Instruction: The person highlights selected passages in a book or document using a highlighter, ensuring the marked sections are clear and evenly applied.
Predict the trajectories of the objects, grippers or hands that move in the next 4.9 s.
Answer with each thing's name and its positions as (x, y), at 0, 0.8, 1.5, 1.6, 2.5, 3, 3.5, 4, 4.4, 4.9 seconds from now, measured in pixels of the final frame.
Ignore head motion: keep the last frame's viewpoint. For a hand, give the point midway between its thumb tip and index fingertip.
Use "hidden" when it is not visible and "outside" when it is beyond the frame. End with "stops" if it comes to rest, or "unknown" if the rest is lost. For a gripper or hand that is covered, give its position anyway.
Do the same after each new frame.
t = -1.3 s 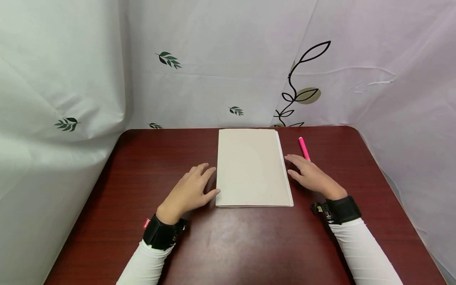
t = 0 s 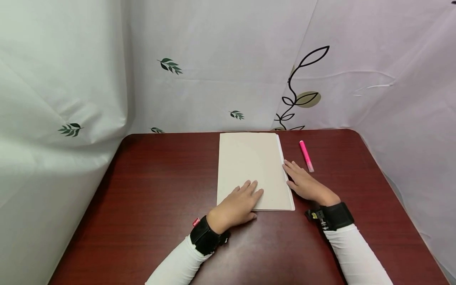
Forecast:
cream document folder: (253, 170) (253, 170) (253, 170) (253, 170) (252, 165) (250, 162) (247, 159) (243, 156) (235, 152) (224, 150)
left hand: (258, 205) (259, 201) (259, 200) (258, 200) (257, 197) (253, 195) (246, 188) (237, 188) (225, 185) (212, 181)

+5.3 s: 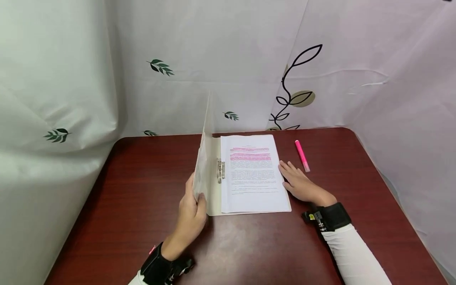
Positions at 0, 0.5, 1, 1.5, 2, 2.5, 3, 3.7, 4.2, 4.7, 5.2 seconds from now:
cream document folder: (205, 157) (192, 159) (185, 161) (179, 165) (177, 167) (177, 171) (181, 175) stops
left hand: (197, 183) (183, 187) (153, 177) (138, 181) (132, 187) (129, 194) (135, 202) (147, 203) (149, 203) (175, 185) (203, 174)

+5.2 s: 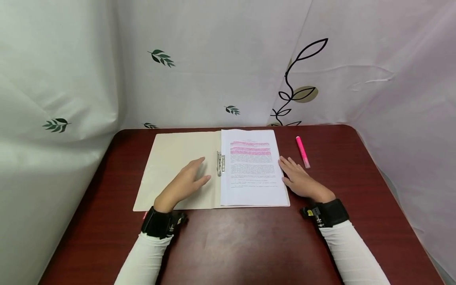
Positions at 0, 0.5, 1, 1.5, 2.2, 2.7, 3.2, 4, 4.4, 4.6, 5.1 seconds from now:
pink highlighter: (302, 150) (302, 150) (302, 150) (301, 150) (301, 148) (292, 148) (278, 146) (262, 153) (262, 155) stops
translucent highlighter cap: (307, 164) (307, 164) (307, 164) (307, 165) (304, 164) (287, 164) (270, 163) (251, 169) stops
left hand: (203, 168) (201, 171) (202, 171) (204, 171) (212, 169) (220, 170) (239, 169) (253, 170) (250, 168) (250, 168) (252, 172)
right hand: (279, 170) (279, 168) (300, 145) (300, 144) (301, 143) (292, 140) (279, 139) (261, 149) (260, 153) (259, 153) (262, 147)

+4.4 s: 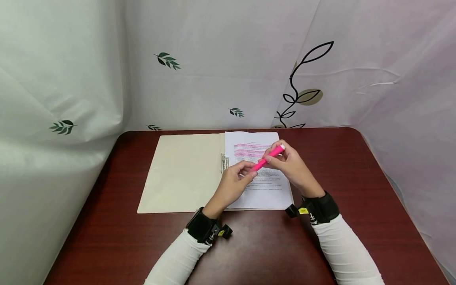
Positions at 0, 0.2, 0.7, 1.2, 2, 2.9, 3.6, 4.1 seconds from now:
pink highlighter: (269, 158) (268, 157) (268, 160) (268, 173) (268, 175) (344, 156) (327, 157) (324, 156)
left hand: (255, 171) (254, 171) (257, 175) (265, 183) (264, 188) (246, 193) (249, 189) (249, 185)
right hand: (265, 156) (264, 156) (267, 150) (278, 152) (282, 152) (386, 138) (364, 134) (356, 135)

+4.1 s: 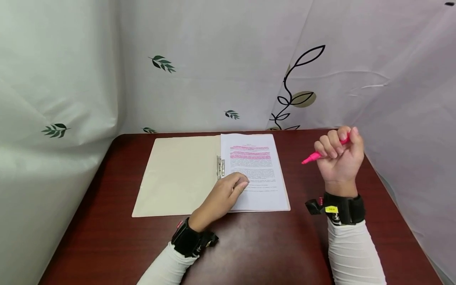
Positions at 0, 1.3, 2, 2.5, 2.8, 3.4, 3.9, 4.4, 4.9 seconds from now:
pink highlighter: (317, 156) (313, 148) (312, 148) (312, 149) (312, 149) (313, 149) (312, 149) (308, 148) (298, 143)
translucent highlighter cap: hidden (204, 179) (167, 165) (146, 156) (140, 157) hidden hidden hidden hidden
left hand: (245, 186) (207, 180) (168, 164) (142, 155) (135, 156) (132, 159) (131, 157) (129, 155) (146, 148)
right hand: (348, 135) (320, 131) (317, 132) (318, 132) (318, 132) (318, 133) (318, 132) (313, 126) (305, 131)

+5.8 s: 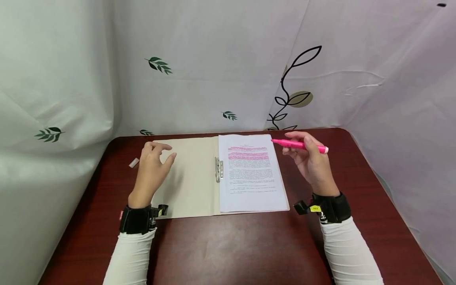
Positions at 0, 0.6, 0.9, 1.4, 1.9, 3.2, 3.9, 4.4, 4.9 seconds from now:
pink highlighter: (299, 145) (302, 148) (300, 146) (296, 147) (295, 144) (271, 145) (262, 148) (253, 149) (248, 153)
left hand: (167, 153) (199, 167) (215, 178) (227, 191) (228, 193) (229, 197) stops
right hand: (293, 136) (285, 142) (282, 142) (278, 145) (277, 141) (257, 145) (248, 150) (241, 152) (235, 156)

